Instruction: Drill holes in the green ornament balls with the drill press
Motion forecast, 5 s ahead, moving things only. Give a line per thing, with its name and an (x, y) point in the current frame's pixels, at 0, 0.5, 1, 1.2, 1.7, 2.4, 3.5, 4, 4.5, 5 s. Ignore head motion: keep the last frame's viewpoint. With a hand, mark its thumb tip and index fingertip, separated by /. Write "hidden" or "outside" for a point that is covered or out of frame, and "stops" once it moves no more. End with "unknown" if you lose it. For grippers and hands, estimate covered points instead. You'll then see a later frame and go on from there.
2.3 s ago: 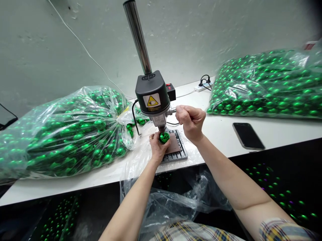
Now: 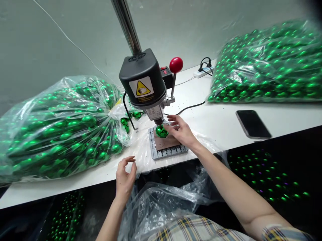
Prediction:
left hand: (134, 162)/(135, 159) (138, 162)/(138, 158) (137, 161)/(137, 158) (139, 161)/(138, 158) (140, 161)/(139, 157) (140, 156)/(140, 151) (164, 135)/(161, 127) (160, 133)/(158, 126) (159, 133)/(157, 128) (162, 134)/(158, 127)
right hand: (164, 124)/(166, 117) (156, 135)/(159, 125) (155, 136)/(160, 127) (157, 133)/(160, 125) (161, 128)/(159, 128) (158, 131)/(164, 126) (164, 129)/(161, 128) (161, 137)/(160, 127) (160, 138)/(161, 127) (158, 138)/(163, 128)

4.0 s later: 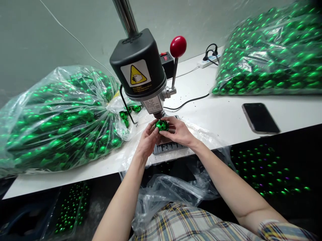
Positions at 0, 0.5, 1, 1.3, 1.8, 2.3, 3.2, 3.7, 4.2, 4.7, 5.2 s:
left hand: (159, 128)/(158, 120) (158, 127)/(157, 122) (162, 129)/(158, 121) (165, 129)/(160, 121) (167, 132)/(160, 121) (167, 132)/(159, 121) (151, 136)/(147, 127) (145, 138)/(142, 133) (167, 128)/(162, 122) (142, 157)/(139, 152) (158, 182)/(162, 179)
right hand: (161, 132)/(160, 120) (159, 132)/(161, 121) (158, 132)/(163, 122) (163, 131)/(162, 122) (164, 122)/(164, 125) (162, 125)/(163, 124) (160, 132)/(164, 120) (158, 133)/(165, 122) (160, 132)/(165, 123) (158, 134)/(163, 120) (159, 132)/(167, 122)

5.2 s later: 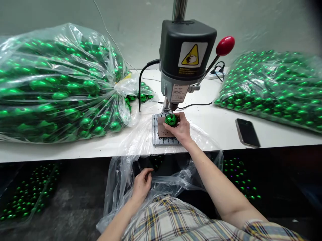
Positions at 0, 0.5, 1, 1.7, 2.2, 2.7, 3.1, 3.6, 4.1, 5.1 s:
left hand: (150, 173)/(153, 171) (151, 173)/(155, 171) (151, 175)/(156, 172) (156, 145)/(159, 137) (174, 121)/(171, 116) (175, 120)/(169, 116) (173, 119)/(169, 116) (174, 123)/(166, 115) stops
right hand: (164, 124)/(173, 117) (165, 124)/(174, 115) (172, 117)/(174, 118) (167, 122)/(174, 116) (167, 124)/(176, 118) (167, 124)/(175, 119) (168, 123)/(175, 119) (173, 117)/(172, 119) (176, 117)/(174, 118) (172, 116)/(171, 116)

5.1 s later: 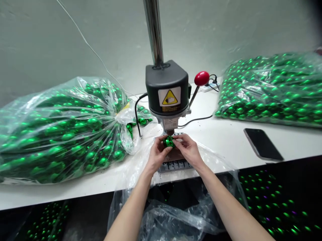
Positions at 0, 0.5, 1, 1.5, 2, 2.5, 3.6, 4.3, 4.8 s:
shiny green ornament ball: (169, 142) (169, 149) (172, 149) (174, 146) (173, 144) (176, 142) (177, 142) (174, 144) (174, 141)
left hand: (174, 147)/(169, 138) (176, 165)/(166, 143) (178, 161)/(171, 148) (167, 156)/(162, 148) (178, 146)/(171, 136) (176, 143)/(170, 138) (175, 144)/(169, 137) (174, 147)/(167, 138) (177, 147)/(170, 137)

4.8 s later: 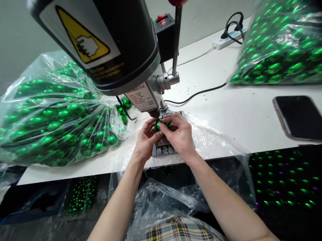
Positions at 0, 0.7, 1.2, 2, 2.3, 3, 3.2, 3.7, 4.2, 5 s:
shiny green ornament ball: (162, 125) (158, 126) (157, 127) (158, 129) stops
left hand: (164, 132)/(158, 120) (162, 133)/(156, 121) (163, 134)/(155, 124) (165, 135)/(161, 121) (166, 135)/(161, 122) (163, 138)/(158, 125) (162, 139)/(158, 126) (160, 139)/(159, 124) (157, 135)/(162, 121) (159, 127)/(162, 120)
right hand: (161, 124)/(160, 123) (161, 125)/(162, 124) (159, 126)/(164, 122) (160, 127)/(164, 121) (160, 128)/(165, 123) (160, 131)/(165, 123) (159, 131)/(166, 124) (160, 130)/(165, 124) (156, 132)/(165, 124) (158, 129)/(161, 120)

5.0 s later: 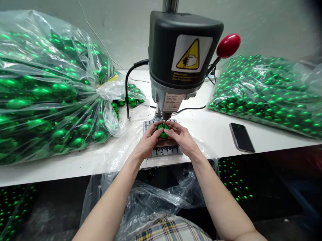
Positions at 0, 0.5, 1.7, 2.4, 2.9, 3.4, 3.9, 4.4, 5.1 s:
shiny green ornament ball: (163, 131) (165, 130) (166, 129) (172, 135) (169, 148) (158, 159) (154, 166) (153, 165) (144, 163)
left hand: (165, 128)/(165, 123) (163, 126)/(162, 122) (164, 129)/(161, 125) (170, 135)/(162, 126) (171, 153)/(161, 138) (159, 173)/(146, 144) (152, 177)/(144, 149) (148, 170)/(145, 149) (137, 159)/(140, 148)
right hand: (165, 129)/(164, 123) (163, 130)/(166, 123) (161, 134)/(166, 124) (164, 139)/(174, 130) (163, 159)/(179, 147) (155, 174)/(170, 165) (152, 180)/(158, 177) (150, 181)/(167, 171) (176, 144)/(170, 146)

